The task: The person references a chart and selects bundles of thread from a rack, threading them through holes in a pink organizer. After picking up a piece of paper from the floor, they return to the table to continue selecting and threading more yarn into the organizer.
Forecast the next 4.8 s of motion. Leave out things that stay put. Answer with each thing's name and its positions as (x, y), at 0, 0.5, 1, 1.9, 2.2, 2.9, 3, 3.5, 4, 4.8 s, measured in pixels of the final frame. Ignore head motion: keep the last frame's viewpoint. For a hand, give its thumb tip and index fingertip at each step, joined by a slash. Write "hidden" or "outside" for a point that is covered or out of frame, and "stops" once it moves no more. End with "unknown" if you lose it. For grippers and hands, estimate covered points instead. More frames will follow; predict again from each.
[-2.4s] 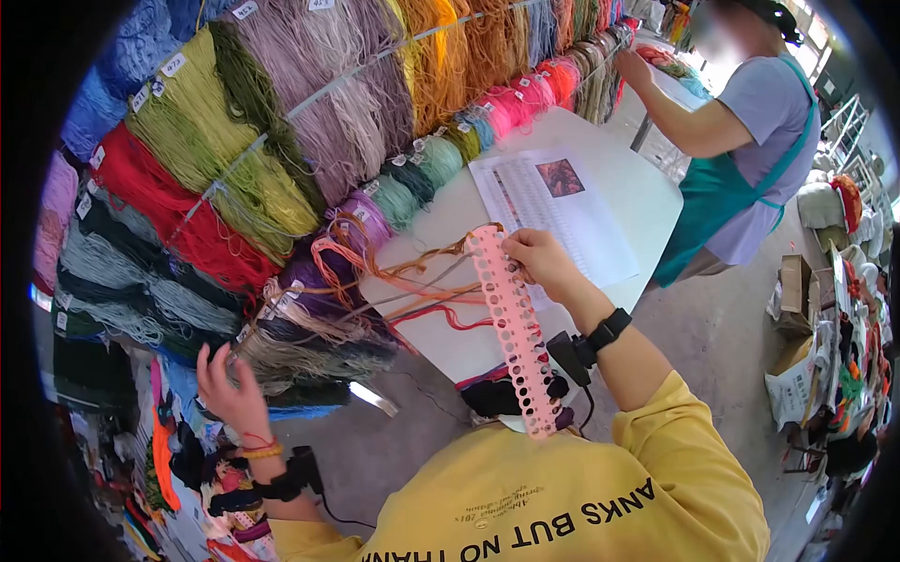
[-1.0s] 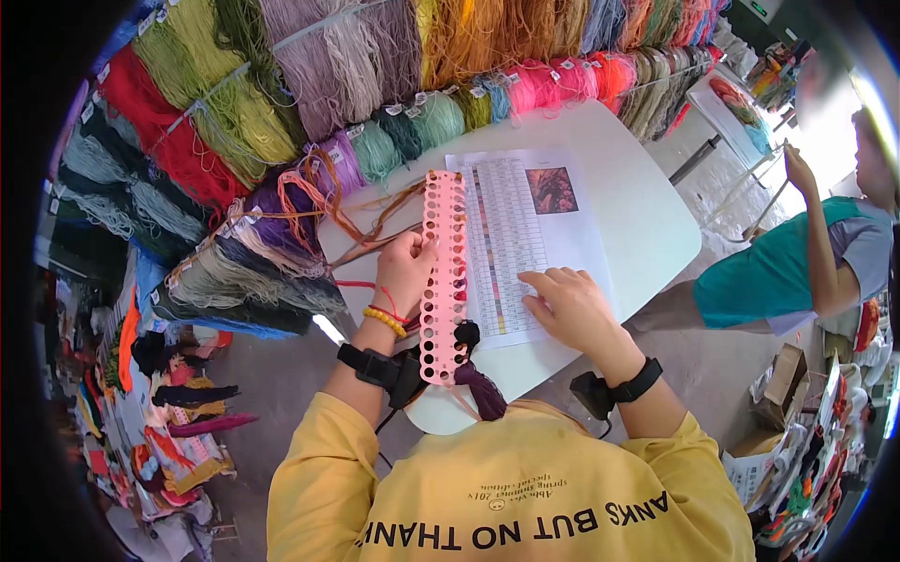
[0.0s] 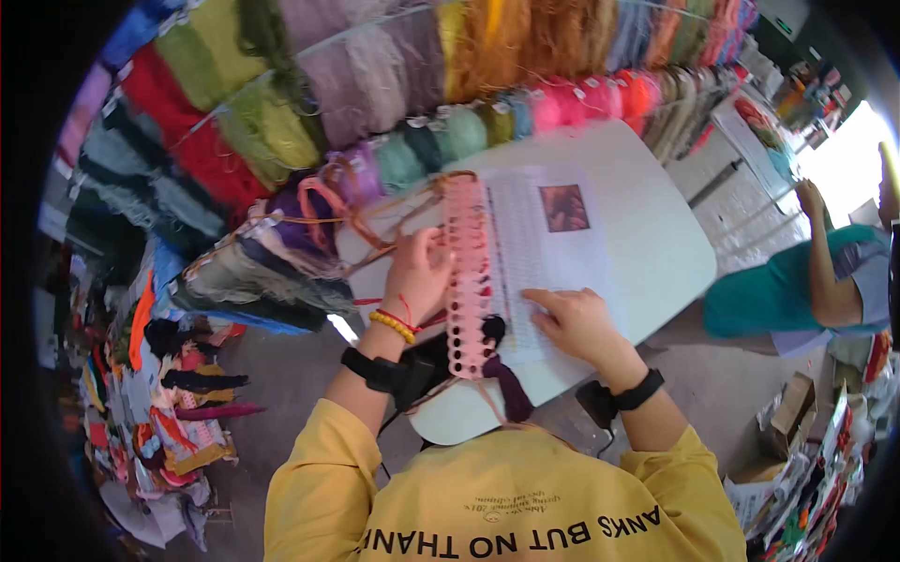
left hand: (451, 256)/(436, 235) (286, 267)/(284, 256) (242, 239)/(234, 219) (325, 375)/(336, 360) (276, 279)/(279, 266) (265, 266)/(265, 244) (265, 269)/(265, 247) (276, 273)/(279, 266) (276, 270)/(282, 264) (286, 257)/(291, 257)
right hand: (542, 315)/(531, 294) (469, 310)/(468, 289) (271, 237)/(277, 225) (314, 297)/(321, 291) (275, 255)/(282, 250) (296, 250)/(305, 246) (294, 251)/(303, 247) (292, 255)/(302, 250) (294, 258)/(298, 257) (300, 252)/(304, 243)

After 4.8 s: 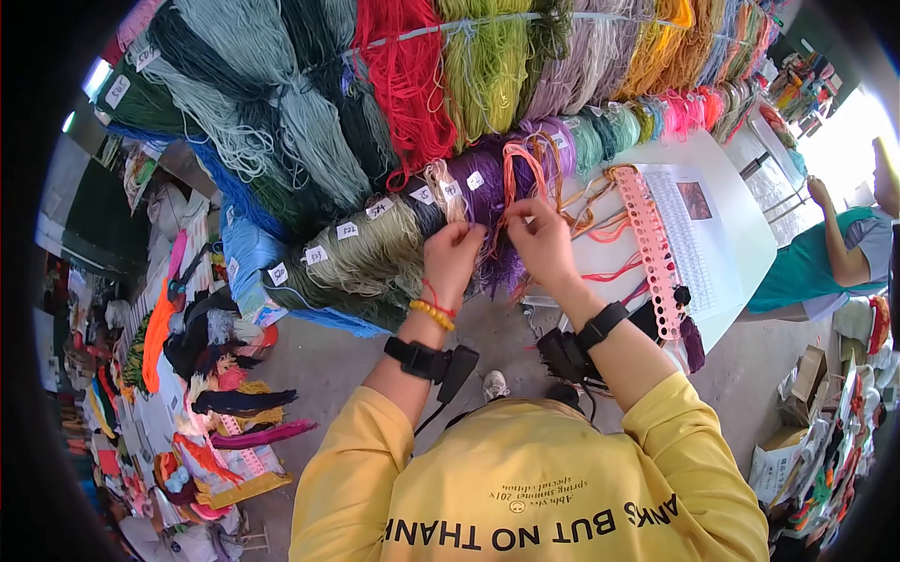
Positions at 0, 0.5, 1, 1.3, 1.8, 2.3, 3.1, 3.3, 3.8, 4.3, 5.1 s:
bunch of purple threads: (492, 233) (531, 201) (536, 210) (536, 213) (540, 213) (535, 215) (523, 220) (522, 220) (532, 230) (538, 209) (590, 314)
left hand: (481, 230)/(480, 232) (525, 200)/(529, 186) (527, 196)/(533, 201) (523, 201)/(529, 204) (536, 199)/(538, 206) (524, 201)/(531, 206) (524, 224)/(534, 225) (527, 225)/(537, 227) (524, 238)/(526, 228) (508, 164)/(510, 136) (507, 162)/(509, 138)
right hand: (510, 224)/(511, 215) (525, 203)/(533, 201) (544, 209)/(540, 212) (545, 217)/(540, 223) (548, 221)/(544, 221) (548, 220)/(544, 224) (532, 216)/(527, 216) (528, 214)/(524, 217) (533, 210)/(532, 216) (550, 208)/(542, 219) (636, 425)/(631, 426)

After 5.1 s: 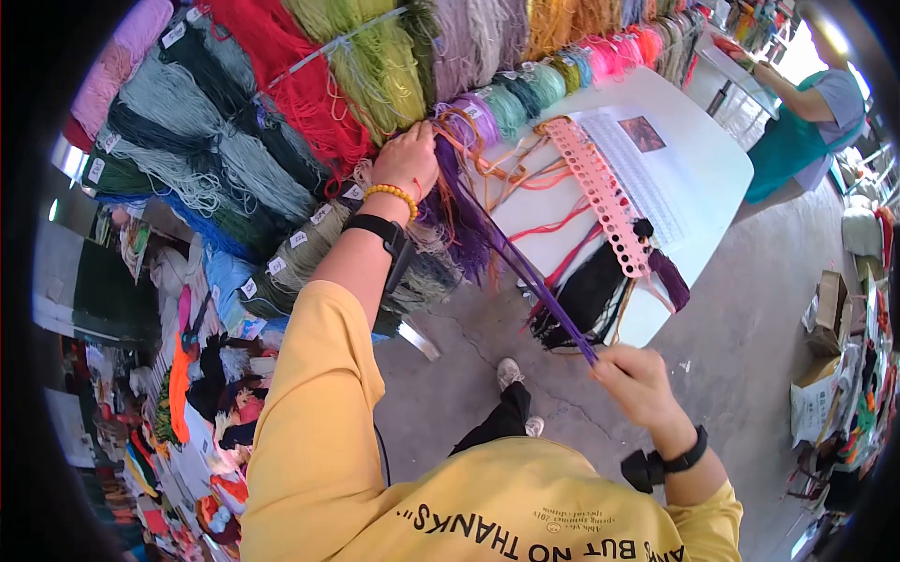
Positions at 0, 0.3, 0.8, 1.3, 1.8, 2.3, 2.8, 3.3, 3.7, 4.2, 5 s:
bunch of purple threads: (515, 259) (601, 348) (589, 287) (570, 213) (594, 242) (731, 208) (689, 275) (565, 203) (562, 203) (705, 235) (810, 420)
left hand: (426, 145)/(424, 123) (429, 141)/(426, 123) (435, 140)/(425, 120) (439, 141)/(424, 123) (432, 141)/(422, 123) (423, 145)/(421, 125) (424, 144)/(422, 124) (423, 146)/(421, 125) (421, 145)/(422, 125) (423, 146)/(426, 127) (798, 358)/(819, 322)
right hand: (596, 369)/(593, 371) (687, 465)/(686, 467) (776, 440)/(771, 439) (455, 174)/(465, 168) (451, 172)/(449, 188) (834, 213)/(833, 203) (601, 167)/(594, 155) (447, 167)/(454, 166) (443, 163)/(446, 168) (767, 235)/(767, 231) (834, 394)/(833, 386)

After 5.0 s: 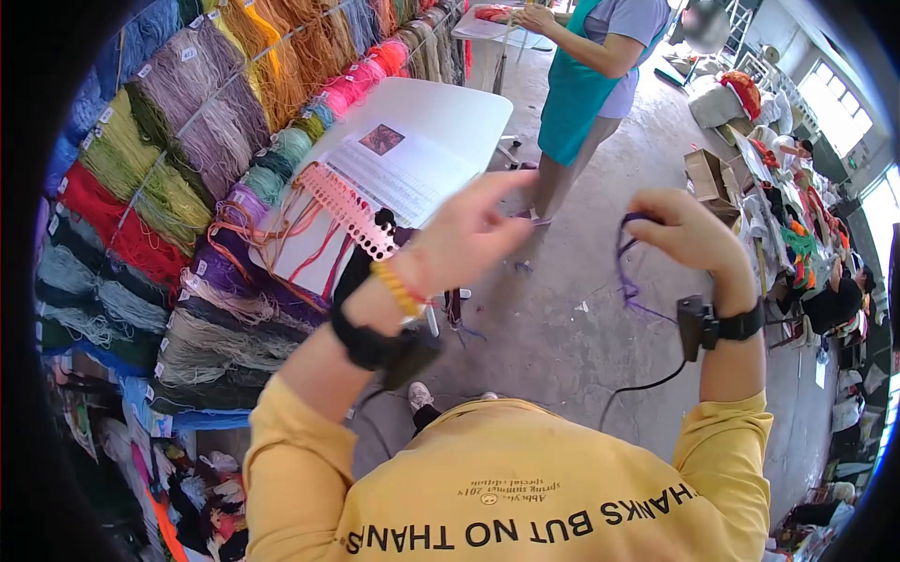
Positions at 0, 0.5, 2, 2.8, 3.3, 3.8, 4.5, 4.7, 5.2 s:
pink thread organizer: (349, 211) (349, 211) (349, 211) (347, 211) (362, 234) (368, 237) (370, 241) (369, 249) (367, 248)
bunch of purple threads: (626, 274) (609, 324) (402, 338) (409, 182) (353, 167) (317, 197) (326, 201) (315, 215) (316, 215)
left hand: (521, 225)/(530, 179) (592, 260)/(585, 275) (397, 305)/(406, 305) (310, 194)/(315, 196) (322, 202)/(321, 199) (320, 205)/(324, 199) (321, 206)/(323, 208) (296, 222)/(292, 224) (297, 220)/(301, 217)
right hand: (635, 230)/(636, 224) (642, 269)/(638, 271) (424, 315)/(435, 325) (344, 194)/(354, 178) (347, 177)/(351, 170) (327, 201)/(330, 192) (323, 199)/(328, 194) (333, 215)/(335, 201) (334, 216)/(335, 204)

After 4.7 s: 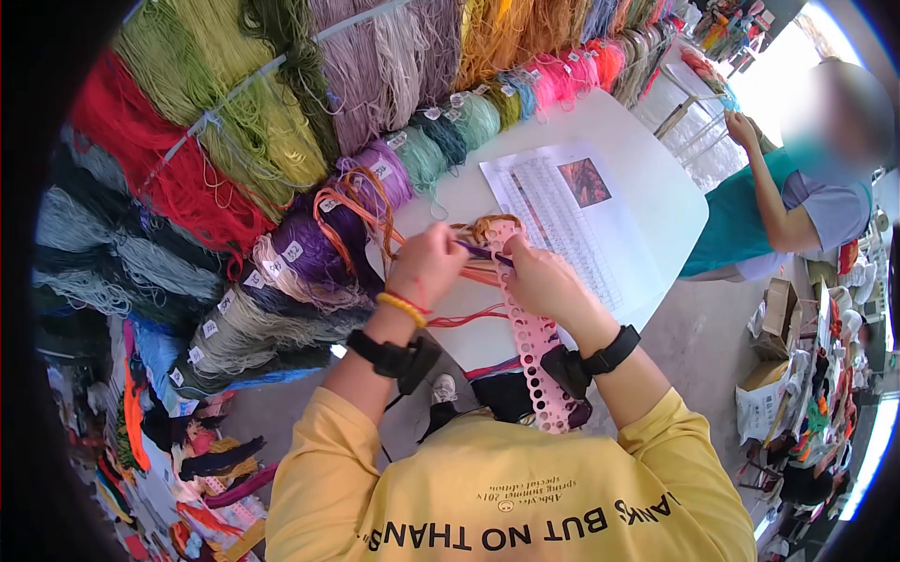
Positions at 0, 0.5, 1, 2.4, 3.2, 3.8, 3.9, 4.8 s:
pink thread organizer: (532, 329) (529, 327) (528, 330) (533, 328) (528, 293) stops
bunch of purple threads: (485, 253) (491, 260) (516, 331) (451, 288) (439, 269) stops
left hand: (454, 246)/(445, 241) (467, 260)/(469, 251) (492, 261)/(507, 267) (510, 306)/(510, 299) (496, 255)/(497, 254) (500, 258)/(495, 264) (501, 257)/(496, 263) (499, 258)/(493, 256)
right hand: (512, 272)/(520, 252) (513, 274)/(517, 255) (530, 242)/(541, 230) (550, 262)/(542, 252) (621, 308)/(619, 273) (618, 303)/(612, 278) (613, 305)/(607, 282) (599, 310)/(592, 281)

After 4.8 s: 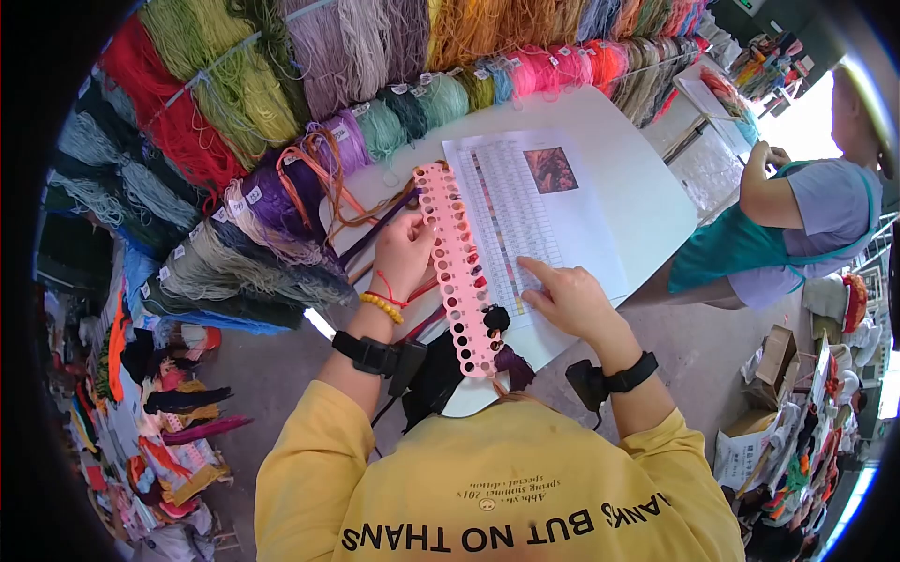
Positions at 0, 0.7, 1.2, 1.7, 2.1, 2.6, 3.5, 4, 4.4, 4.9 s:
pink thread organizer: (457, 270) (461, 269) (148, 409) (250, 316) (451, 255) (443, 228) (435, 229) (443, 240) (455, 246) (461, 263)
bunch of purple threads: (374, 232) (374, 232) (191, 320) (291, 252) (360, 215) (388, 206) (388, 204) (403, 196) (388, 208) (372, 222)
thin purple thread strand: hidden hidden hidden hidden hidden hidden (261, 231) (258, 230) (204, 232) (589, 176)
left hand: (434, 226)/(431, 225) (431, 223)/(431, 220) (105, 405)/(104, 379) (201, 301)/(203, 288) (421, 214)/(414, 215) (435, 215)/(421, 211) (423, 208)/(430, 212) (431, 222)/(433, 219) (440, 231)/(437, 224) (434, 226)/(432, 219)
right hand: (530, 296)/(528, 263) (531, 288)/(525, 261) (532, 285)/(524, 257) (536, 279)/(525, 253) (536, 264)/(530, 244) (250, 239)/(256, 232) (262, 229)/(271, 226) (257, 221)/(264, 221) (208, 229)/(215, 224) (810, 211)/(801, 206)

